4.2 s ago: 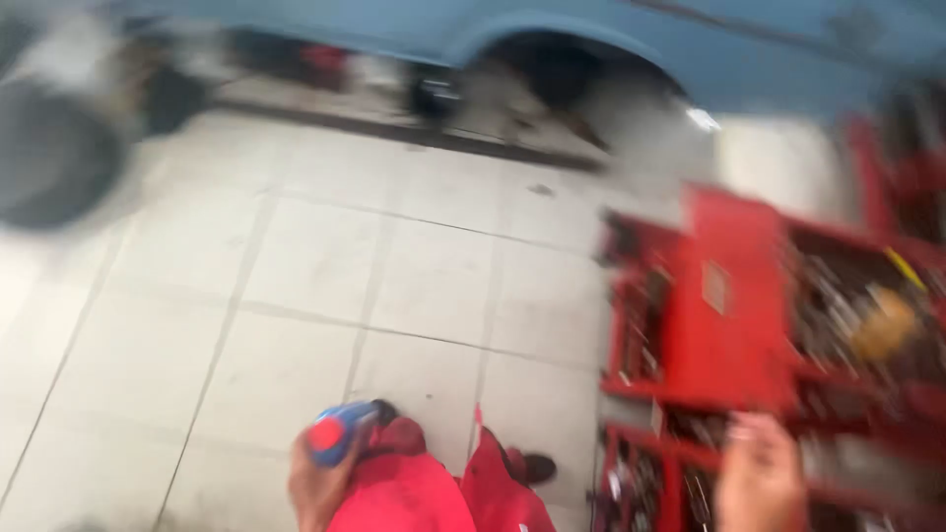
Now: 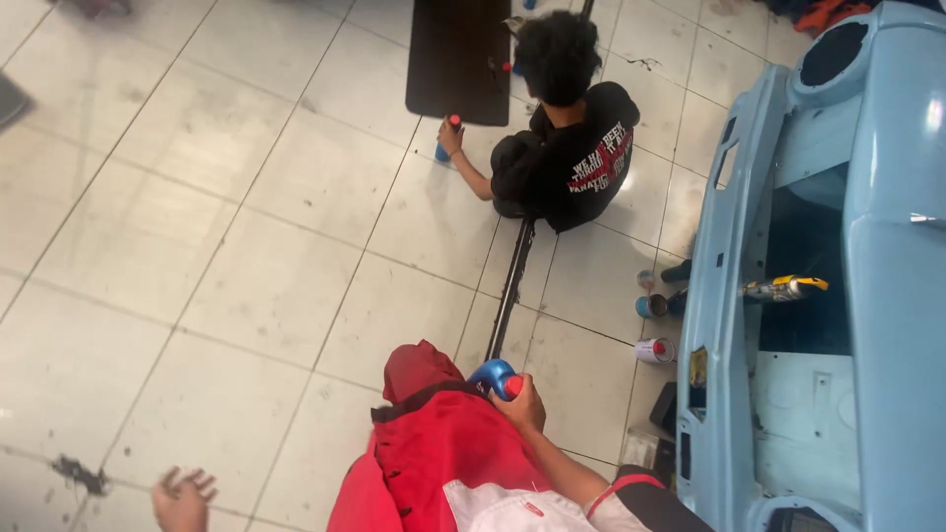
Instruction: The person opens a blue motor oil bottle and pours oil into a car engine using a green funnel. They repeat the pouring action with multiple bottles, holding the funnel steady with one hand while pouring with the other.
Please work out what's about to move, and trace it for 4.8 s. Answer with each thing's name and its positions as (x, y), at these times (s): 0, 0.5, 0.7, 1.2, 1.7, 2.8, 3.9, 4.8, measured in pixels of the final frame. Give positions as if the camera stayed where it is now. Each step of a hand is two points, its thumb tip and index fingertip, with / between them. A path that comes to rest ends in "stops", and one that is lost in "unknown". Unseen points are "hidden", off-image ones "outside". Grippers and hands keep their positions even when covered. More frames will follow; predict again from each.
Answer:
blue motor oil bottle: (495, 380) (425, 200) (399, 117) outside outside outside outside outside
right hand: (491, 387)/(517, 372) (421, 214)/(443, 212) (396, 133)/(425, 130) (381, 7)/(408, 19) outside/(423, 6) outside outside outside

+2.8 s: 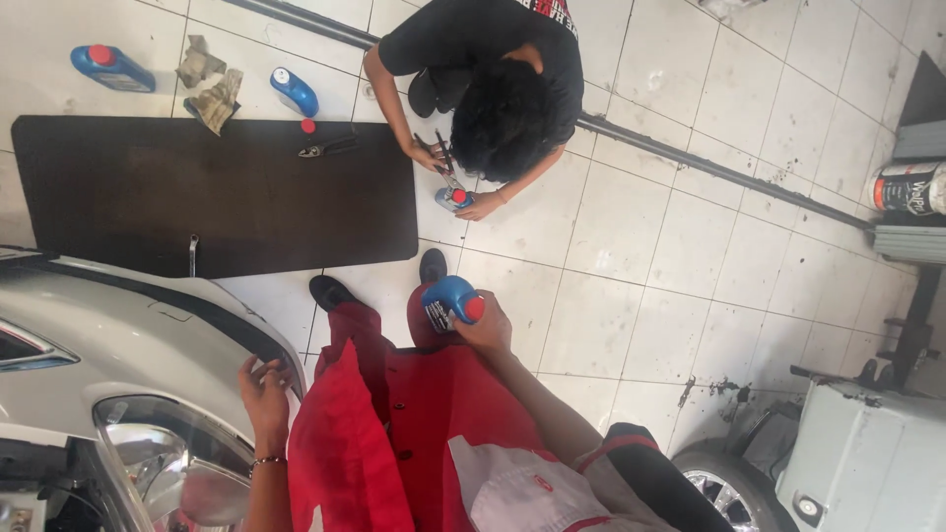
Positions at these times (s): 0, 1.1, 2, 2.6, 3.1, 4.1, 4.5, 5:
blue motor oil bottle: (449, 303) (432, 290) (433, 289) (435, 284) (423, 273) (381, 214) stops
left hand: (272, 373)/(256, 357) (277, 412)/(262, 404) (276, 410)/(263, 400) (277, 405)/(262, 396) (291, 358)/(277, 346) (380, 224)/(383, 198) stops
right hand: (454, 314)/(476, 293) (437, 306)/(454, 279) (437, 305)/(456, 278) (437, 296)/(457, 270) (428, 288)/(442, 258) (395, 224)/(385, 203) (444, 219)/(446, 215) (442, 205)/(457, 192)

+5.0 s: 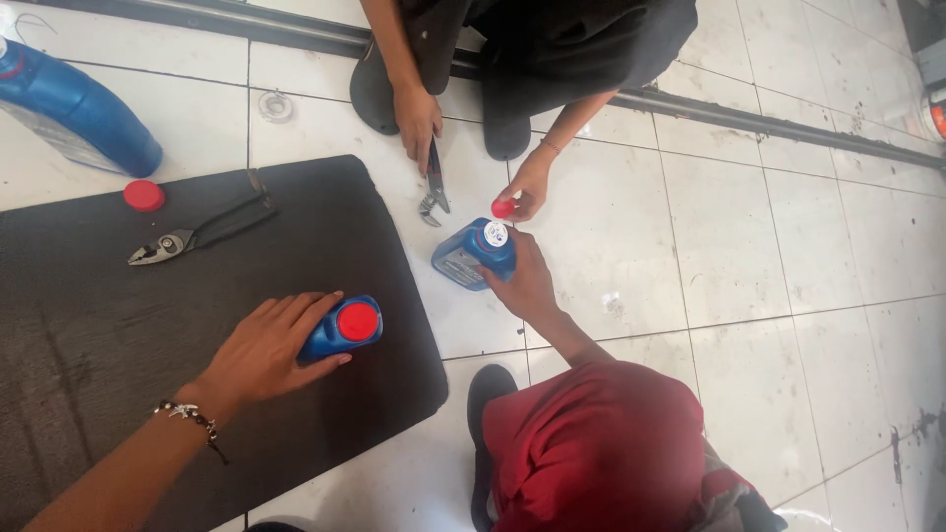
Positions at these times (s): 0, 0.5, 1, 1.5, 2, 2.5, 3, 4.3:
blue motor oil bottle: (340, 328) (523, 134) stops
blue motor oil bottle: (475, 254) (481, 286) (489, 319) (490, 330) (481, 342) (468, 360) (462, 367) (461, 367)
left hand: (345, 363)/(336, 291) (431, 322)/(439, 290) (482, 329)/(486, 285) (473, 339)/(480, 305) (461, 346)/(470, 321) (456, 372)/(450, 344) (449, 381)/(453, 345) (441, 378)/(443, 348)
right hand: (482, 269)/(508, 227) (483, 305)/(500, 256) (481, 344)/(485, 287) (482, 352)/(482, 295) (478, 366)/(473, 313) (474, 384)/(466, 340) (468, 391)/(461, 353) (465, 391)/(453, 347)

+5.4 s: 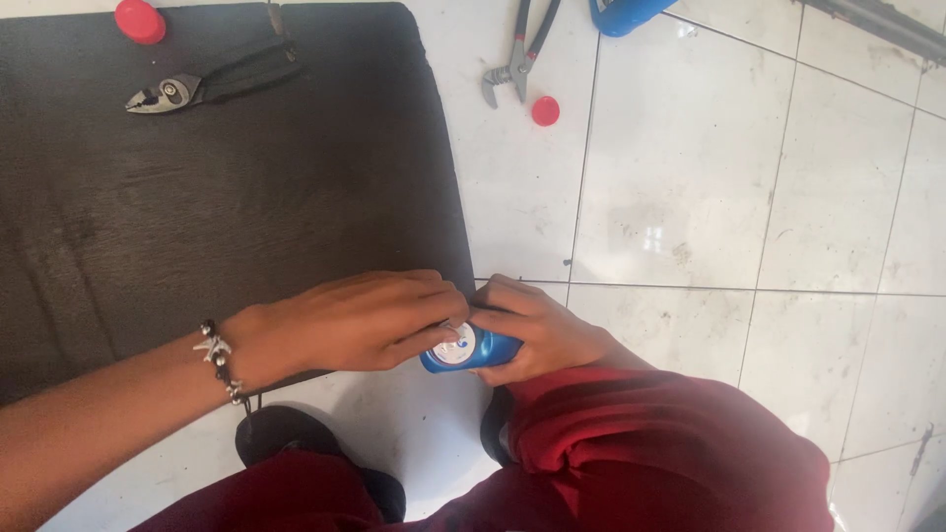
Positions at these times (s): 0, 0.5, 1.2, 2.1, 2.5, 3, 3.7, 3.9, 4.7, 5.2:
blue motor oil bottle: (470, 347) (467, 343) (468, 332) (466, 346) (474, 345) (467, 349) (459, 349) (459, 342) (464, 316) hidden
left hand: (446, 343)/(440, 335) (448, 333)/(433, 326) (419, 330)/(434, 310) (432, 339)/(433, 328) (421, 358)/(454, 338) (426, 385)/(434, 362) (428, 347)/(415, 327) (411, 331)/(408, 321) (448, 278)/(401, 278) unknown
right hand: (483, 373)/(468, 328) (481, 369)/(461, 317) (476, 361)/(463, 310) (477, 371)/(456, 314) (481, 375)/(462, 308) (474, 376)/(448, 320) (473, 375)/(452, 322) (471, 371)/(455, 319) (467, 345)/(459, 279) unknown

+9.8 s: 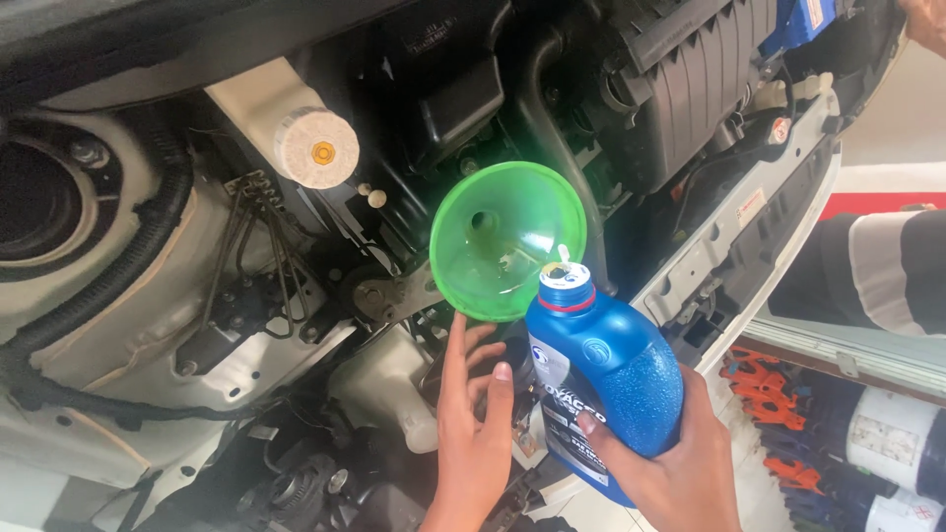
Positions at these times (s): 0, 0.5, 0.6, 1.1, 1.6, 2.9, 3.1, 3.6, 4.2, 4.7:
blue motor oil bottle: (602, 381) (597, 383) (596, 382) (595, 382) (594, 381) (601, 368) (607, 364) (616, 360) stops
left hand: (505, 369)/(462, 310) (506, 374)/(460, 311) (506, 373)/(459, 311) (509, 371)/(458, 309) (512, 372)/(457, 309) (515, 378)/(457, 308) (517, 379)/(459, 309) (519, 380)/(459, 310) (519, 386)/(456, 308) (520, 391)/(454, 307)
right hand: (584, 417)/(651, 366) (577, 416)/(652, 355) (578, 416)/(652, 353) (577, 413)/(657, 346) (575, 411)/(658, 337) (589, 399)/(673, 324) (593, 394)/(674, 317) (596, 390)/(679, 314) (605, 390)/(683, 314) (607, 384)/(644, 308)

